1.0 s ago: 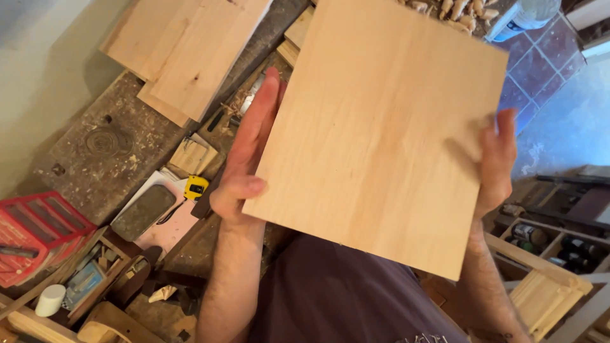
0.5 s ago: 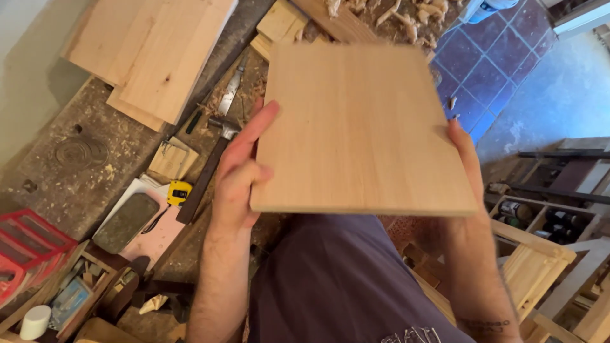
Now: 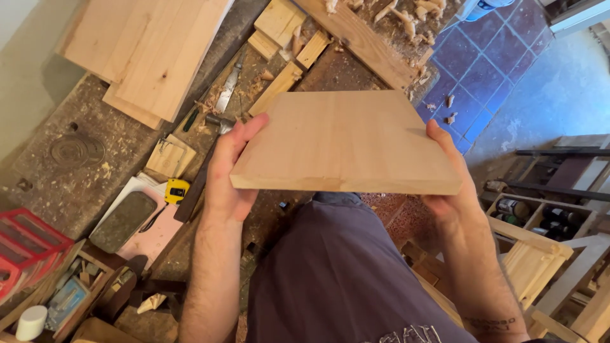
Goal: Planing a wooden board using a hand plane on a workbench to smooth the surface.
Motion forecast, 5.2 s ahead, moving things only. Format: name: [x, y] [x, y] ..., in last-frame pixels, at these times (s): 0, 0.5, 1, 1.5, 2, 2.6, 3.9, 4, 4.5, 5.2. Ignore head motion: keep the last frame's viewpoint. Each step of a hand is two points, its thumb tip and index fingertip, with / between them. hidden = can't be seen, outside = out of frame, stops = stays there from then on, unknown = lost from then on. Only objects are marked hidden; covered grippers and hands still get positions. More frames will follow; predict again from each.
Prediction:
square light wooden board: [343, 141] [358, 144] [358, 159] [357, 151] [346, 160] [342, 156] [382, 100] [382, 98] [378, 107] [368, 178]
left hand: [239, 128]/[258, 115] [287, 167]/[289, 131] [283, 176]/[298, 134] [296, 168]/[290, 146] [281, 170]/[282, 158] [276, 166]/[275, 170] [337, 204]/[328, 165] [343, 208]/[329, 166] [376, 165]/[353, 104] [290, 172]/[271, 150]
right hand: [432, 121]/[410, 137] [419, 138]/[409, 96] [372, 237]/[402, 140] [436, 125]/[405, 135] [433, 136]/[406, 157] [433, 132]/[406, 151] [426, 147]/[425, 127] [425, 148]/[424, 127] [420, 163]/[420, 140] [403, 181]/[391, 156]

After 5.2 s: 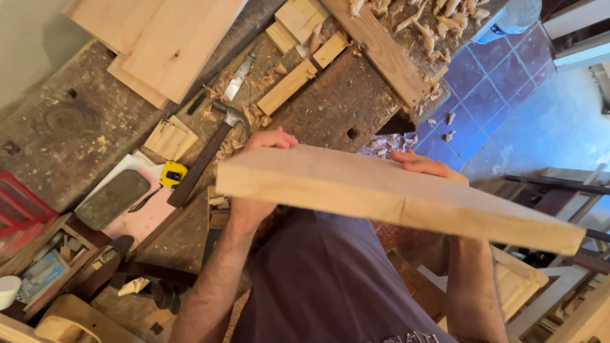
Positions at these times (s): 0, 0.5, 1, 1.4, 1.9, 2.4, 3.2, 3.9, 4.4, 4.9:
square light wooden board: [381, 189] [395, 180] [442, 162] [425, 179] [414, 172] [399, 156] [355, 121] [341, 105] [322, 136] [322, 136]
small wooden hand plane with black blade: [217, 217] [217, 217] [217, 217] [217, 217] [217, 217] [217, 217] [217, 217] [217, 217] [217, 217] [186, 185]
left hand: [304, 172]/[286, 147] [309, 176]/[295, 156] [437, 282]/[439, 185] [428, 281]/[430, 192] [425, 265]/[422, 178] [416, 239]/[405, 159] [348, 135]/[346, 96] [339, 161]/[331, 140] [213, 264]/[191, 274] [178, 228]/[185, 231]
right hand: [415, 196]/[405, 169] [424, 188]/[417, 157] [421, 141]/[408, 124] [403, 144]/[385, 135] [396, 136]/[378, 136] [395, 138]/[376, 140] [370, 163]/[368, 165] [370, 151]/[379, 152] [281, 178]/[276, 169] [280, 196]/[276, 194]

